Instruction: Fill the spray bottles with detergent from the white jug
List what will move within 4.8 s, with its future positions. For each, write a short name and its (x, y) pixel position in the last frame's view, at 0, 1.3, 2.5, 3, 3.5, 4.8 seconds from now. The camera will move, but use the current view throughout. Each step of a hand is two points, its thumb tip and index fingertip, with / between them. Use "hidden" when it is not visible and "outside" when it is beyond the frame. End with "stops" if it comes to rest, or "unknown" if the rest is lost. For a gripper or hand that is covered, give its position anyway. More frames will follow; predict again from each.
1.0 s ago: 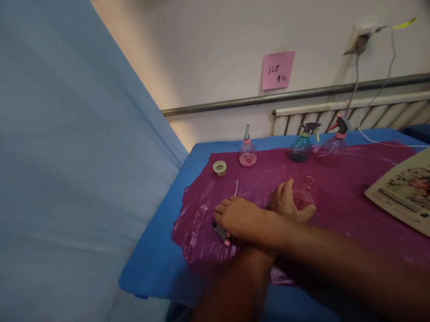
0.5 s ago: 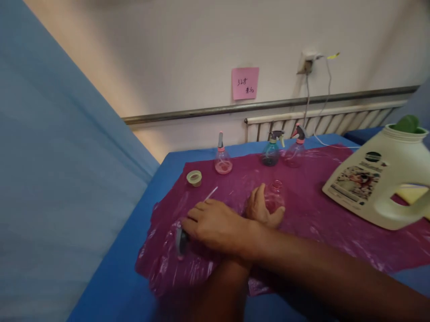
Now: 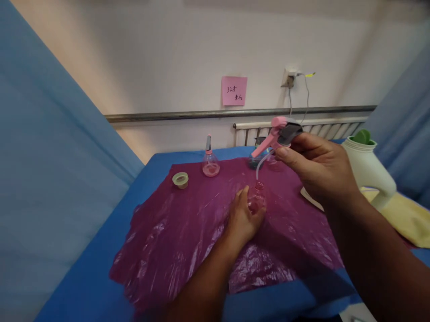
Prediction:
clear pink spray bottle: (257, 199) hidden hidden (255, 199) (259, 199) (232, 163)
pink and grey spray head: (281, 133) (258, 176) (265, 175) (264, 175) (266, 176) (235, 144)
right hand: (272, 151)/(271, 146) (256, 187)/(259, 185) (258, 186)/(259, 183) (260, 189)/(259, 180) (282, 187)/(283, 185) (240, 141)/(241, 143)

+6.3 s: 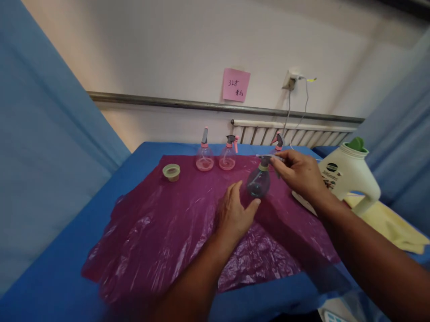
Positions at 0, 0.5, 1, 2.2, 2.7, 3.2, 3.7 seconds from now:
teal spray bottle: (259, 183) (255, 199) (254, 197) (252, 200) (252, 200) (253, 201) (256, 200)
grey and pale green spray head: (268, 160) (265, 179) (265, 176) (262, 176) (263, 178) (259, 182) (294, 165)
left hand: (254, 201)/(243, 182) (263, 210)/(249, 185) (258, 208)/(250, 184) (260, 209)/(249, 185) stops
right hand: (273, 159)/(272, 159) (269, 182)/(268, 181) (276, 175)/(275, 167) (256, 188)/(256, 181) (256, 189)/(261, 181) (255, 189)/(260, 183) (280, 175)/(282, 166)

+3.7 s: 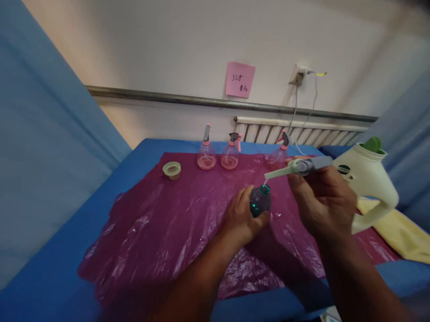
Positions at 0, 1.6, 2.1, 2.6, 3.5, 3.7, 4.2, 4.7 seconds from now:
teal spray bottle: (260, 201) (257, 196) (257, 197) (254, 192) (259, 197) (261, 197) stops
grey and pale green spray head: (306, 166) (162, 244) stops
white detergent jug: (363, 183) (363, 183) (361, 185) (360, 186) (361, 197) (365, 201) (378, 209) hidden
left hand: (266, 213)/(256, 187) (263, 208)/(249, 182) (261, 206)/(249, 182) (259, 204)/(244, 180) (262, 209)/(252, 183) (262, 209)/(253, 183) (263, 211)/(254, 183) (264, 211)/(256, 184)
right hand: (289, 177)/(292, 167) (396, 208)/(402, 199) (404, 196)/(366, 202) (403, 187)/(368, 205) (354, 159)/(366, 183) (350, 162)/(365, 184) (349, 161)/(367, 181) unknown

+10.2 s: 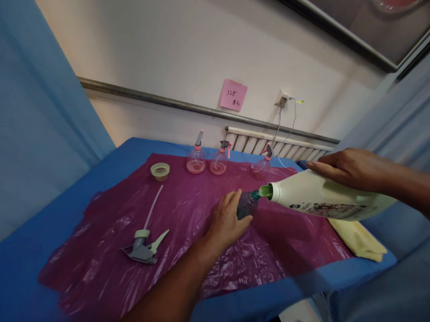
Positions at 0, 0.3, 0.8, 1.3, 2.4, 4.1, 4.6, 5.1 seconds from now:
grey and pale green spray head: (142, 250) (142, 250) (142, 250) (142, 250) (142, 250) (142, 250) (134, 261) (266, 153)
white detergent jug: (325, 194) (325, 194) (325, 194) (325, 194) (317, 200) (325, 196) stops
right hand: (308, 167)/(318, 179) (306, 167)/(318, 179) (307, 167)/(318, 179) (307, 166)/(317, 178) (308, 174)/(324, 190) unknown

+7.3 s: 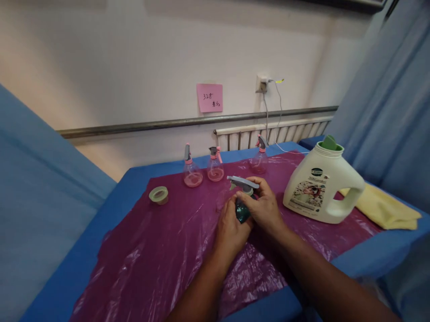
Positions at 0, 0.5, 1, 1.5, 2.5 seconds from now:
right hand: (239, 193)/(246, 183) (247, 193)/(243, 191) (248, 193)/(249, 189) (240, 194)/(245, 187) (241, 192)/(244, 185)

